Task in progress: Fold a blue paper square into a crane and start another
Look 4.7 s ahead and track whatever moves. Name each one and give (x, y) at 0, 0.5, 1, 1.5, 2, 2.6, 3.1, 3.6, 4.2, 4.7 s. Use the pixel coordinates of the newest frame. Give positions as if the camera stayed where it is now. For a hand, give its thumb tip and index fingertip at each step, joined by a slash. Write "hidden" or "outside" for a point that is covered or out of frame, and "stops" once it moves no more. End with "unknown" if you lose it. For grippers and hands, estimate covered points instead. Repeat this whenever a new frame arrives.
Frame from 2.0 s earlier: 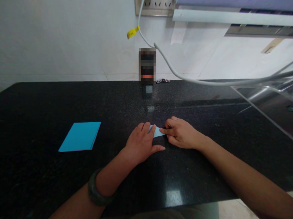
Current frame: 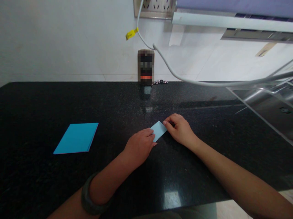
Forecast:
folded light blue paper: (158, 130) (159, 131) (156, 134) (156, 135) stops
left hand: (155, 143)/(155, 139) (155, 143)/(157, 138) (155, 144)/(153, 131) (154, 143)/(153, 131) (153, 144)/(154, 130) (153, 144)/(154, 130) (153, 144)/(154, 131) (153, 144)/(154, 131) (158, 147)/(158, 128) (163, 151)/(153, 126)
right hand: (164, 123)/(165, 125) (162, 129)/(162, 125) (163, 130)/(158, 130) (164, 134)/(157, 134) (165, 136)/(159, 136) (164, 137)/(158, 137) (165, 141)/(157, 136) stops

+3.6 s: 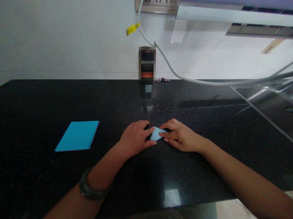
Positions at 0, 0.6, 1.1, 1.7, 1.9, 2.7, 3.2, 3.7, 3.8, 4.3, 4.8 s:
left hand: (153, 142)/(154, 129) (159, 145)/(159, 126) (164, 149)/(154, 125) (159, 144)/(154, 127) (154, 141)/(154, 130) (160, 144)/(157, 128) (162, 150)/(155, 128) (162, 150)/(155, 129) (163, 150)/(155, 129) (163, 150)/(155, 129) (162, 157)/(155, 128)
right hand: (166, 140)/(157, 135) (166, 140)/(159, 136) (166, 140)/(159, 136) (165, 140)/(159, 136) (166, 140)/(159, 136) (166, 140)/(158, 137) (166, 140)/(159, 137) (165, 135)/(157, 131) (165, 137)/(157, 132) (173, 136)/(163, 128) (167, 149)/(158, 133)

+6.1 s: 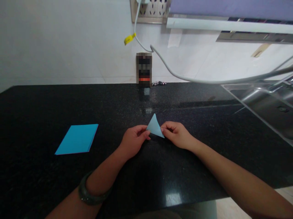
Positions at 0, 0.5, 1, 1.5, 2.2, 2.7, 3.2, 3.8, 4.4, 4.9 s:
folded light blue paper: (155, 127) (155, 131) (154, 131) (151, 127) (151, 127) (152, 126) (150, 130) (151, 132) (151, 130) (155, 130)
left hand: (151, 132)/(152, 130) (153, 130)/(153, 136) (152, 129)/(153, 135) (149, 126)/(152, 129) (149, 126)/(152, 130) (149, 125)/(150, 125) (148, 123)/(151, 129) (149, 124)/(153, 132) (148, 123)/(150, 130) (151, 126)/(154, 127)
right hand: (161, 129)/(163, 135) (159, 130)/(158, 131) (157, 129)/(154, 132) (153, 123)/(148, 122) (153, 123)/(148, 122) (154, 122)/(151, 126) (152, 127)/(149, 130) (151, 125)/(148, 128) (154, 127)/(150, 123) (154, 130)/(148, 126)

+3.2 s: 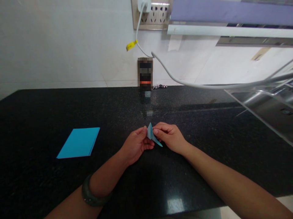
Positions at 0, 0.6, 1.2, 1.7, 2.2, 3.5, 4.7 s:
folded light blue paper: (152, 134) (152, 136) (152, 134) (157, 134) (157, 139) (151, 131) (155, 136)
left hand: (149, 127)/(153, 133) (151, 128)/(154, 136) (149, 127)/(151, 134) (153, 130)/(155, 131) (154, 132)/(158, 137) (148, 128)/(151, 128) (157, 135)/(155, 138)
right hand: (153, 131)/(150, 134) (153, 129)/(150, 132) (155, 130)/(151, 127) (155, 134)/(150, 130) (155, 135)/(154, 134) (154, 129)/(156, 131) (155, 127)/(154, 135)

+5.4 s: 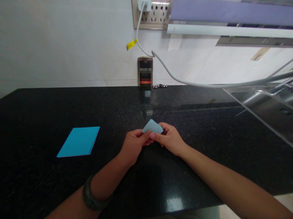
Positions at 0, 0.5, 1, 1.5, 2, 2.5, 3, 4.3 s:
folded light blue paper: (152, 127) (151, 128) (149, 127) (154, 132) (149, 129) (149, 132) (150, 131) (150, 135)
left hand: (153, 132)/(153, 135) (152, 130)/(153, 134) (155, 134)/(154, 135) (157, 137)/(155, 139) (151, 131)/(149, 129) (148, 128)/(149, 127) (148, 128)/(149, 126) (148, 128)/(149, 130)
right hand: (149, 135)/(155, 133) (155, 126)/(155, 139) (153, 129)/(158, 134) (157, 123)/(158, 133) (151, 131)/(157, 130) (153, 131)/(158, 130) (154, 130)/(158, 130) (157, 138)/(148, 133)

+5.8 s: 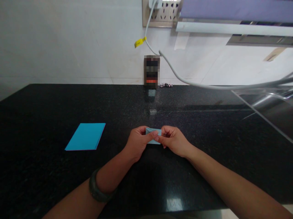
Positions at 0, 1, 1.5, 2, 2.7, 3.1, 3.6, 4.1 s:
folded light blue paper: (154, 135) (154, 135) (156, 135) (156, 132) (153, 128) (153, 128) (153, 128) (154, 130)
left hand: (160, 133)/(155, 134) (155, 128)/(153, 131) (156, 128)/(154, 131) (156, 131)/(158, 132) (153, 128)/(156, 128) (152, 127)/(155, 127) (152, 129)/(156, 128) (154, 130)/(158, 128)
right hand: (153, 138)/(163, 139) (154, 135)/(160, 141) (161, 126)/(160, 128) (160, 127)/(159, 125) (162, 137)/(156, 131) (163, 136)/(157, 130) (162, 136)/(159, 131) (160, 135)/(156, 131)

